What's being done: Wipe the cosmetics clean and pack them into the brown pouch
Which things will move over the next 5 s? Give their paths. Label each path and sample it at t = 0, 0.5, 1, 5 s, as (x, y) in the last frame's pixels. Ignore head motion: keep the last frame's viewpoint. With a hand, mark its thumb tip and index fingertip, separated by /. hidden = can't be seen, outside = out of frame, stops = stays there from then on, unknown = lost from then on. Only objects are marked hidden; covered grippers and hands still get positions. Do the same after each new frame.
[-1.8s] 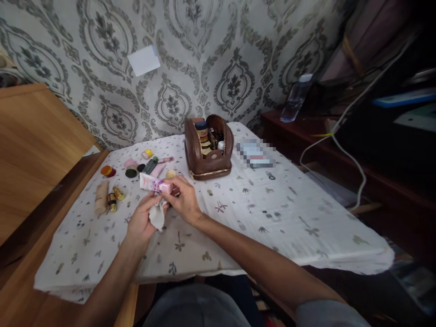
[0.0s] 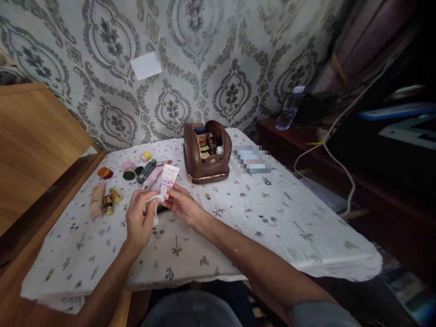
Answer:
white wiping cloth: (157, 202) (161, 214) (160, 217) hidden
white and pink tube with pink cap: (168, 180) (170, 182) (174, 182) (196, 131)
left hand: (154, 198)/(160, 193) (166, 198)/(163, 197) (164, 200)/(167, 199) unknown
right hand: (164, 187)/(164, 185) (163, 187)/(163, 186) (165, 194)/(169, 188) (203, 138)/(201, 131)

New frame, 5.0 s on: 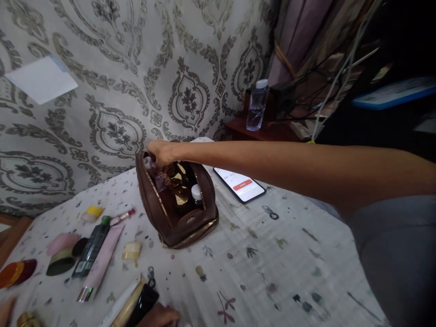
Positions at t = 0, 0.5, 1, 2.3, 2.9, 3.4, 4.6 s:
white wiping cloth: hidden hidden outside (3, 311) (44, 285) (22, 281) outside
round pink jar: (63, 243) (63, 243) (63, 243) (63, 243) (69, 239) (37, 243) (150, 304)
right hand: (162, 173)/(156, 167) (165, 170)/(156, 165) (152, 142)/(147, 142) outside outside/(138, 321) outside/(137, 317) outside/(126, 303)

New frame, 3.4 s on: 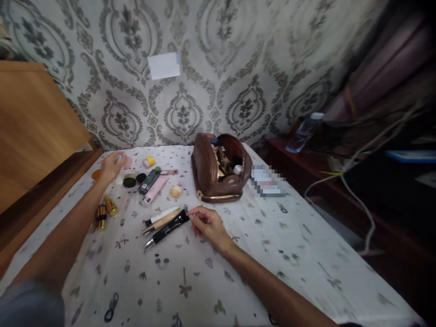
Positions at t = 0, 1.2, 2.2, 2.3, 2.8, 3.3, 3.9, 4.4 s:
white wiping cloth: (119, 177) (185, 227) (192, 233) (190, 232) (194, 227) (181, 224) (191, 214) (186, 220)
round pink jar: (125, 162) (194, 215) (199, 219) (199, 221) (199, 208) (194, 214) (200, 204) (194, 215)
left hand: (128, 158)/(128, 156) (190, 213)/(195, 200) (196, 217)/(197, 201) (192, 212)/(194, 198) (188, 212)/(192, 197) (182, 206)/(183, 201) (197, 218)/(191, 196) (202, 227)/(189, 197)
right hand: (188, 215)/(187, 217) (186, 230)/(189, 204) (187, 233)/(186, 213) (186, 238)/(185, 212) (201, 218)/(189, 207) (200, 220)/(194, 207) (205, 208)/(191, 211) (204, 219)/(191, 221)

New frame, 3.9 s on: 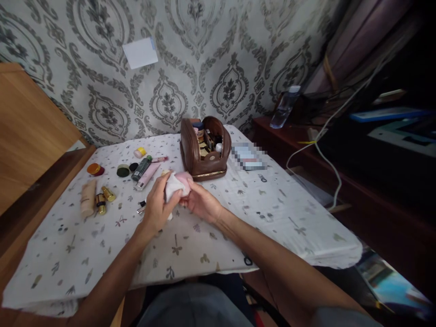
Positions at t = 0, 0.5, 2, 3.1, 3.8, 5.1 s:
white wiping cloth: (174, 187) (171, 193) (172, 195) (170, 200) (170, 201) (169, 208)
round pink jar: (184, 180) (179, 188) (181, 188) (178, 196) hidden (206, 126)
left hand: (179, 190)/(174, 172) (186, 198)/(171, 173) (168, 198)/(171, 174) (174, 199)/(178, 182) (172, 198)/(180, 187) (173, 195)/(169, 197)
right hand: (185, 179)/(175, 186) (182, 187)/(174, 193) (183, 182)/(178, 181) (178, 188)/(174, 192) (177, 191)/(174, 188) (205, 130)/(207, 123)

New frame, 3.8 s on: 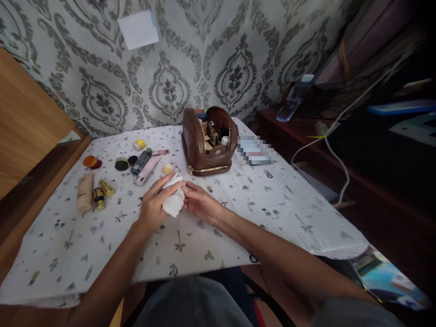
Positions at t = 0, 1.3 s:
left hand: (176, 194)/(184, 183) (176, 191)/(172, 193)
right hand: (181, 187)/(178, 184) (211, 120)/(213, 114)

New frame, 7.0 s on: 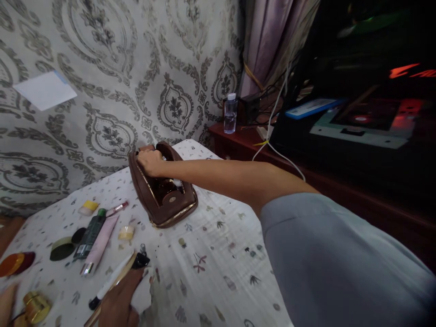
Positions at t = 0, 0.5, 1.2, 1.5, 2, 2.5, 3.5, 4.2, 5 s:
white wiping cloth: (142, 295) (134, 303) (77, 314) (52, 319) (60, 308) (26, 322) outside outside outside
small cream-colored jar: (127, 233) (127, 233) (127, 233) (127, 233) (120, 244) (121, 248) (110, 257) stops
small jar with yellow lid: (89, 207) (89, 207) (89, 207) (89, 207) (89, 207) (89, 207) (89, 207) (89, 207) (77, 224)

